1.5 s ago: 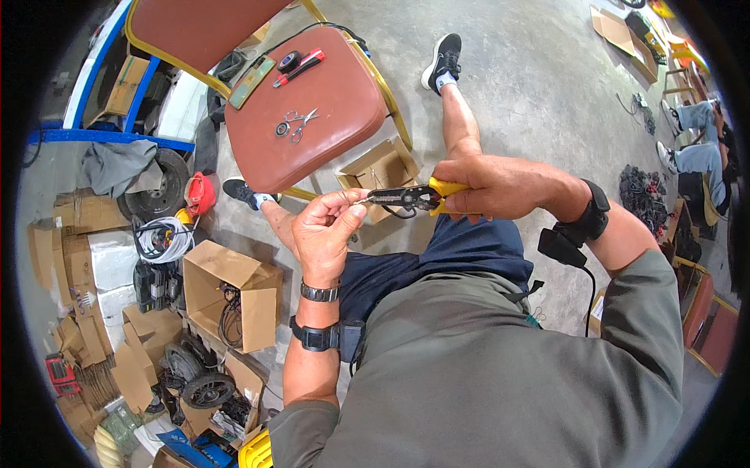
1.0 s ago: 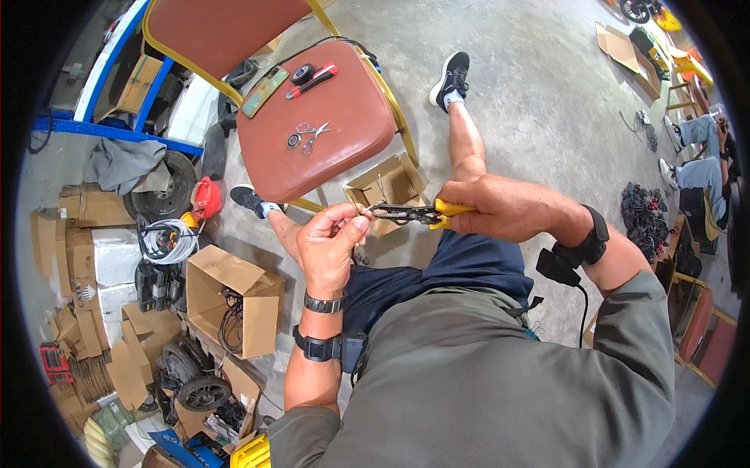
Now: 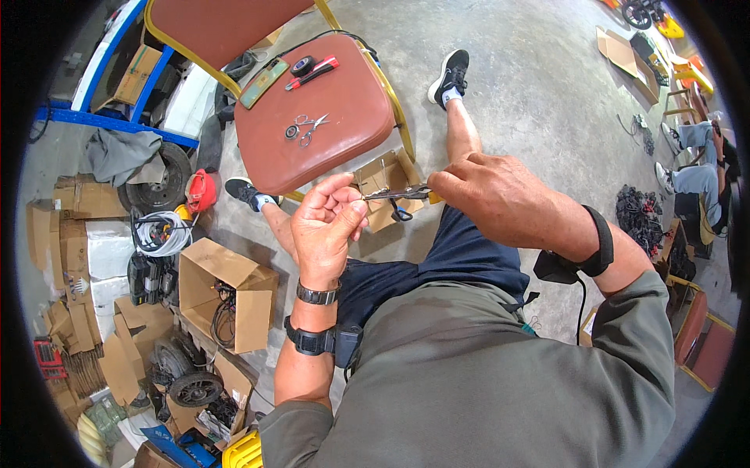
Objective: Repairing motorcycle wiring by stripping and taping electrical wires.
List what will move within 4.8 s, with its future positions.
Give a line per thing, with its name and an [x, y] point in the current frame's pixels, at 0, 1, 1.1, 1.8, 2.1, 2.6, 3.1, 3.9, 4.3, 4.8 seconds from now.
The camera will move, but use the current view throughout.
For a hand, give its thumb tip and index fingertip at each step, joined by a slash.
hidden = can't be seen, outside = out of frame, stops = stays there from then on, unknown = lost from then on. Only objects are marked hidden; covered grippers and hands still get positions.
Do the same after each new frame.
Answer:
right hand: [470, 196]/[452, 187] [462, 210]/[459, 197] [460, 208]/[458, 194] [462, 205]/[464, 194] [466, 206]/[469, 194] [460, 205]/[460, 195] stops

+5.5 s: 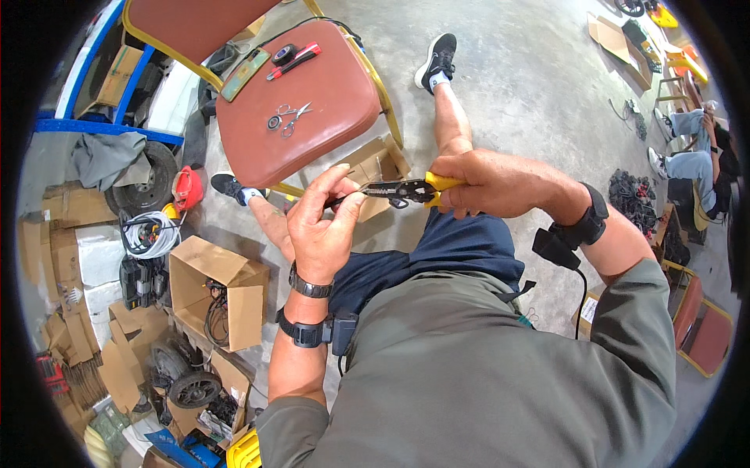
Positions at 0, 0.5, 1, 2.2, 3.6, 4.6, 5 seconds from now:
yellow-handled wire stripper pliers: [424, 190] [418, 188] [392, 185] [372, 191] [373, 198] [387, 198] [385, 197]
spliced black cable with connectors: [356, 191] [347, 184] [325, 174] [311, 165] [317, 170] [329, 180] [328, 180]
left hand: [356, 199]/[344, 167] [338, 191]/[319, 164] [317, 183]/[300, 159] [298, 184]/[290, 163] [308, 187]/[295, 168] [315, 189]/[299, 174] [324, 188]/[303, 170]
right hand: [447, 199]/[445, 200] [436, 202]/[434, 197] [406, 209]/[396, 191] [381, 213]/[367, 188] [381, 221]/[367, 203] [395, 220]/[383, 205] [393, 218]/[381, 200]

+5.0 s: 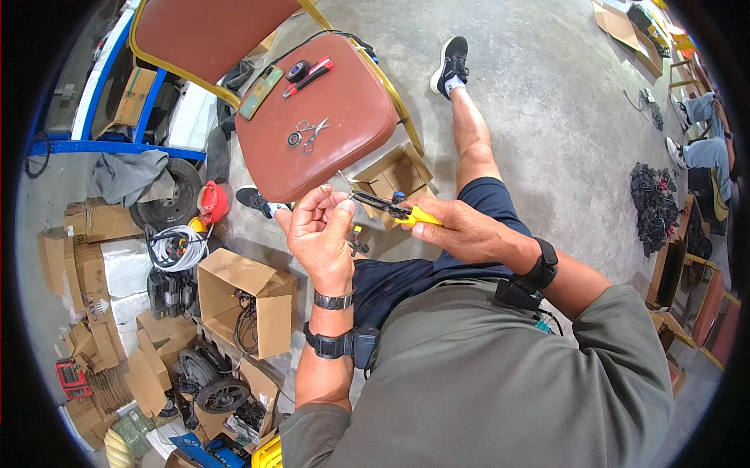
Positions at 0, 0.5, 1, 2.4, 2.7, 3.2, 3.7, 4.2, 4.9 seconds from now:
yellow-handled wire stripper pliers: [404, 214] [406, 211] [409, 214] [384, 167] [350, 112] [347, 97] stops
spliced black cable with connectors: [350, 195] [351, 195] [353, 200] [347, 192] [365, 196] [386, 208] [371, 202] [292, 154] [243, 109]
roll of black electrical tape: [298, 71] [298, 71] [298, 71] [298, 71] [298, 71] [301, 78] [297, 66] [332, 168] [289, 37]
left hand: [347, 204]/[325, 187] [346, 208]/[327, 189] [350, 209]/[328, 186] [346, 197]/[333, 186] [374, 209]/[370, 204] [388, 227]/[386, 219] [364, 216]/[365, 206] [272, 186]/[266, 160] [239, 128]/[238, 107]
right hand: [415, 230]/[403, 213] [416, 228]/[406, 211] [422, 232]/[415, 224] [417, 181]/[414, 182] [380, 126]/[373, 114] [320, 82]/[316, 81] [315, 67]/[317, 70] [350, 162]/[343, 164] [310, 39]/[309, 34]

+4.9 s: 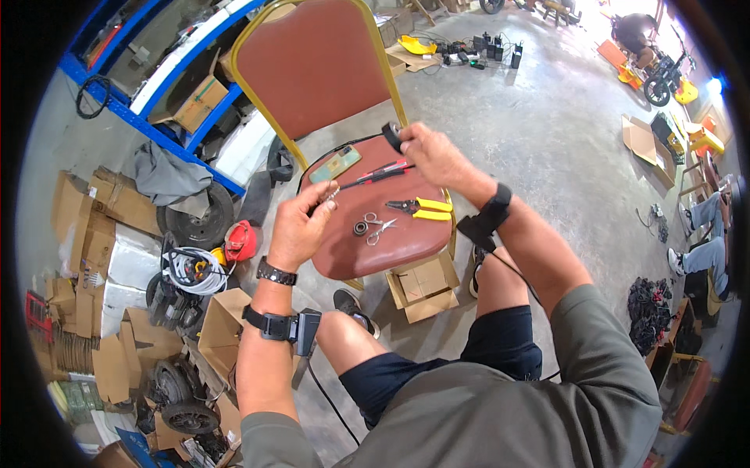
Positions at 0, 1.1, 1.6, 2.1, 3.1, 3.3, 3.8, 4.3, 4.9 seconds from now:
roll of black electrical tape: [394, 138] [409, 299] [418, 350] [416, 327] [366, 224] [369, 217] [374, 212] [367, 216] [367, 210]
left hand: [330, 205]/[333, 184] [392, 317]/[390, 288] [420, 370]/[402, 337] [413, 331]/[401, 301] [343, 228]/[343, 208] [352, 223]/[353, 205] [385, 228]/[374, 207] [389, 240]/[369, 206] [376, 236]/[368, 212]
right hand: [408, 145]/[406, 138] [438, 287]/[418, 287] [422, 344]/[406, 335] [421, 314]/[403, 296] [384, 232]/[370, 205] [390, 223]/[375, 198] [385, 218]/[374, 196] [381, 232]/[366, 201] [384, 224]/[374, 200]

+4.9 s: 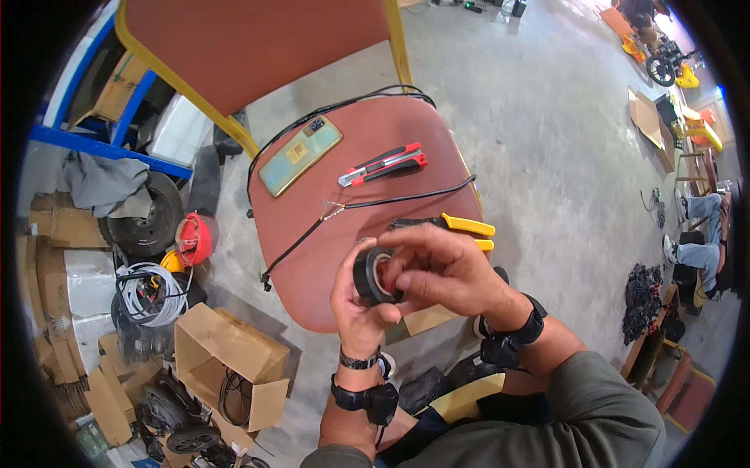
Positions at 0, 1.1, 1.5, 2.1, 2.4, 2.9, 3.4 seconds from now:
roll of black electrical tape: [379, 276] [422, 307] [403, 314] [395, 301] [380, 302] [388, 303] [395, 307]
left hand: [396, 317]/[366, 242] [435, 340]/[398, 279] [402, 337]/[386, 284] [378, 313]/[370, 286] [366, 308]/[369, 285] [384, 308]/[381, 272] [374, 308]/[391, 287]
right hand: [403, 284]/[383, 242] [426, 334]/[427, 275] [424, 340]/[405, 287] [417, 307]/[406, 275] [412, 321]/[399, 287] [410, 328]/[391, 292] [413, 323]/[392, 292]

